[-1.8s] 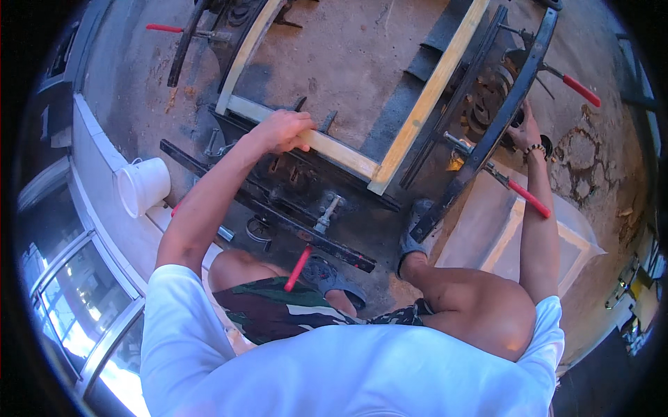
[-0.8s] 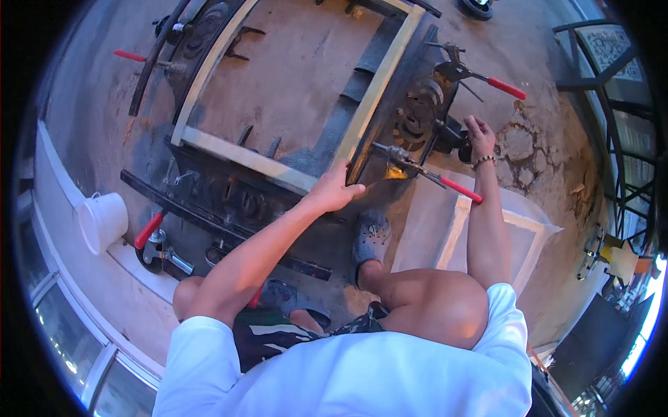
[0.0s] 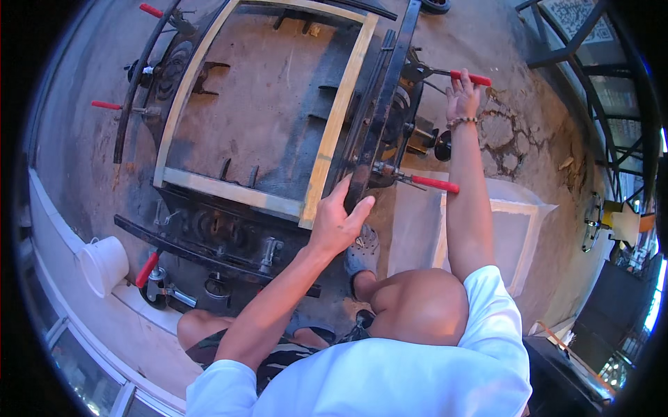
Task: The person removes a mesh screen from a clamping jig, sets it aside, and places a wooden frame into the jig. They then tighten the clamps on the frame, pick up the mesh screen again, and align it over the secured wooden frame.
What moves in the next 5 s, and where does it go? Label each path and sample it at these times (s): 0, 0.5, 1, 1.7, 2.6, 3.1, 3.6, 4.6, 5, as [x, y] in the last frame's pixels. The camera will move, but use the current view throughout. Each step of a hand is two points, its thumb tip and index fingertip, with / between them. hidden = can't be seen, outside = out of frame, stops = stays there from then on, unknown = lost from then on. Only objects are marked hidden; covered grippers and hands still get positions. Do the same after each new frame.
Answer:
black clamp bar with red handles: [384, 99] [390, 105] [418, 106] [392, 117] stops
black clamp bar with red handles: [209, 263] [209, 263] [209, 263] [209, 263] [209, 263] [211, 253] [220, 243] [225, 235] [227, 232]
left hand: [371, 199]/[363, 176] [381, 196]/[372, 182] [401, 199]/[381, 180] [299, 294]/[295, 282] [229, 301]/[223, 286] [220, 250]/[234, 254] [224, 272]/[215, 262] [204, 239]/[201, 246] [216, 237]/[211, 235]
right hand: [467, 75]/[474, 80] [450, 59]/[474, 60] [451, 59]/[476, 61] [303, 113]/[314, 107] [243, 197]/[236, 170] [245, 196]/[237, 170] [244, 199]/[237, 169] [247, 195]/[238, 165] [247, 193]/[241, 166]

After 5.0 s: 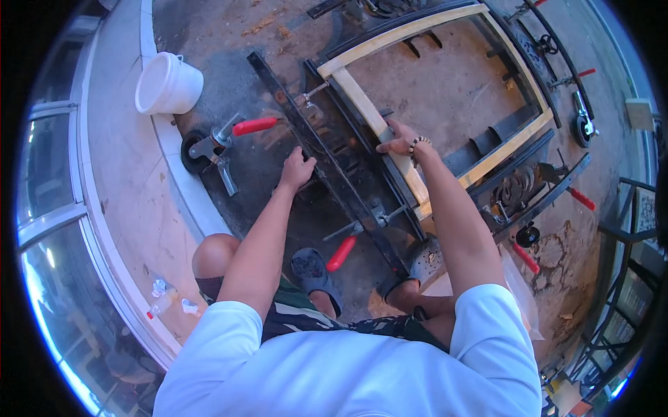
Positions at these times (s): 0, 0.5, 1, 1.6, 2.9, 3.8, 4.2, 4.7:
bare wooden frame: [436, 96] [436, 98] [448, 100] [445, 97] [477, 114] [471, 109] stops
black clamp bar with red handles: [549, 198] [549, 198] [549, 198] [549, 198] [549, 198] [521, 200] [517, 195] [529, 179]
black clamp bar with red handles: [324, 162] [319, 166] [316, 168] [306, 177] [332, 180] stops
left hand: [314, 157]/[307, 151] [308, 165]/[297, 160] [309, 169]/[296, 169] [308, 160]/[293, 169] [340, 184]/[328, 195] [492, 167]/[499, 142] [491, 166]/[499, 142] [522, 192]/[513, 181]
right hand: [381, 149]/[387, 123] [378, 150]/[386, 126] [377, 152]/[382, 127] [374, 151]/[381, 126] [555, 251]/[544, 258] [516, 218]/[509, 213] stops

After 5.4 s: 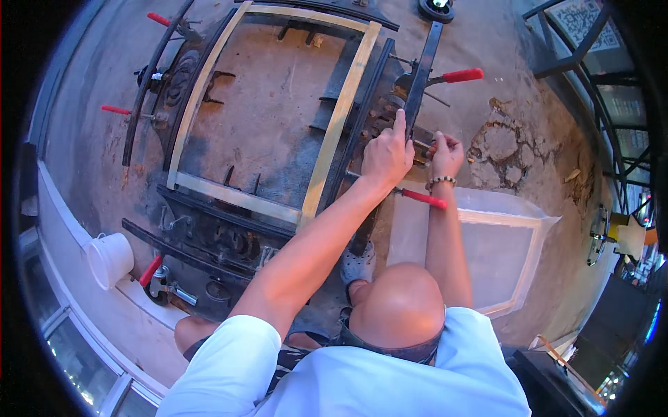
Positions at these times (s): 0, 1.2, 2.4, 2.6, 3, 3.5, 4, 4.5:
black clamp bar with red handles: [405, 130] [407, 140] [407, 144] [402, 139] [405, 143] [407, 142] [409, 134] [409, 134]
left hand: [410, 144]/[396, 112] [412, 167]/[394, 152] [348, 136]/[331, 114] [344, 134]/[326, 112] [346, 131]/[331, 111] [304, 160]/[299, 141] [242, 246]/[242, 246] [288, 296]/[275, 292]
right hand: [437, 130]/[440, 135] [426, 147]/[423, 151] [420, 143]/[417, 147] [418, 139]/[409, 145] [418, 141]/[418, 148] [421, 139]/[415, 146] [466, 155]/[466, 157] [260, 169]/[317, 175]

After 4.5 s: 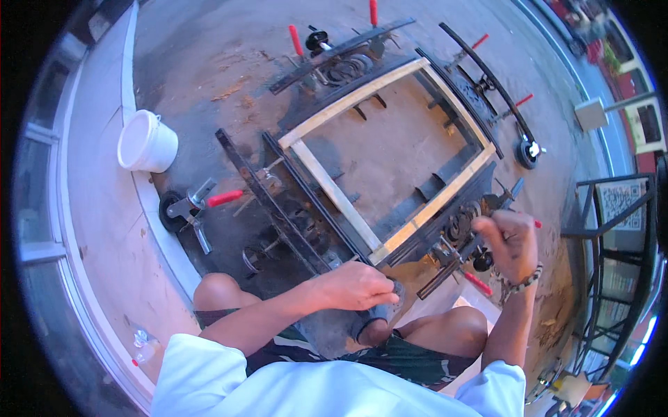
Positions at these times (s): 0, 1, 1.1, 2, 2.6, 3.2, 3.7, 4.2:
black clamp bar with red handles: [280, 217] [280, 217] [280, 217] [288, 228] [289, 232] [279, 232] [273, 234] [270, 235]
left hand: [393, 301]/[375, 294] [364, 281]/[355, 273] [355, 291]/[346, 284] [281, 244]/[264, 225] [281, 244]/[265, 225] [273, 245]/[260, 226] stops
right hand: [483, 217]/[498, 238] [386, 218]/[390, 217] [387, 219]/[391, 218] [321, 216]/[342, 185] [322, 215]/[342, 187] [420, 162]/[437, 174] [440, 191]/[465, 204] [438, 191]/[460, 199]

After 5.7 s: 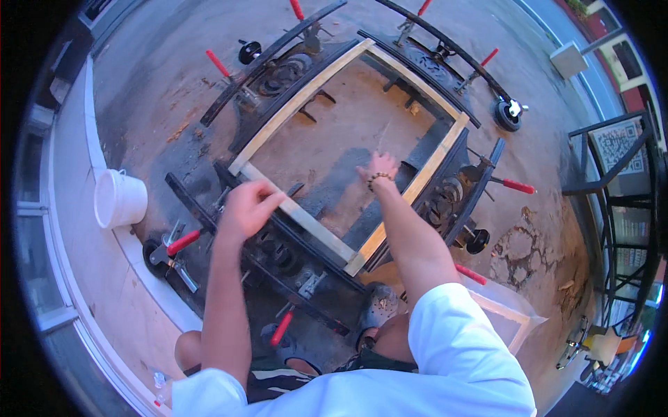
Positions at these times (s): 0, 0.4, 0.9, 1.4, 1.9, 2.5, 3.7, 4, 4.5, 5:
left hand: [281, 200]/[274, 202] [322, 184]/[303, 150] [320, 189]/[301, 153] [321, 188]/[300, 152] [324, 188]/[303, 153] [324, 188]/[302, 153] [301, 161]/[292, 167] [299, 196]/[287, 205] [276, 234]/[271, 237] [316, 237]/[311, 236]
right hand: [358, 169]/[375, 154] [384, 119]/[400, 106] [403, 89]/[425, 71] [407, 90]/[424, 73] [361, 87]/[362, 60] [302, 108]/[286, 85] [480, 297]/[475, 304] [416, 355]/[411, 364] [403, 375]/[394, 376] [405, 375]/[394, 372]

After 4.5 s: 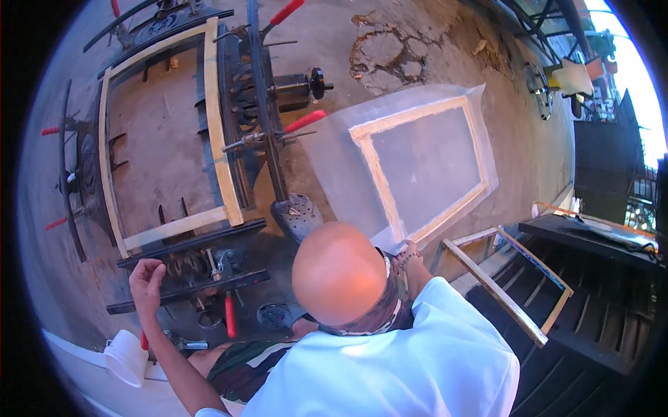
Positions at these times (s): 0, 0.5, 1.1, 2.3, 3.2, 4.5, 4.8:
white mesh screen on a frame: [423, 169] [423, 169] [435, 166] [483, 300] [529, 289] [565, 267] [565, 267]
left hand: [158, 262]/[160, 267] [176, 234]/[176, 236] [182, 318]/[183, 316] outside outside [623, 77]/[615, 94] unknown
right hand: [403, 240]/[399, 245] [404, 238]/[395, 243] [444, 246]/[436, 240] [571, 293]/[564, 294] [548, 308]/[545, 311] unknown

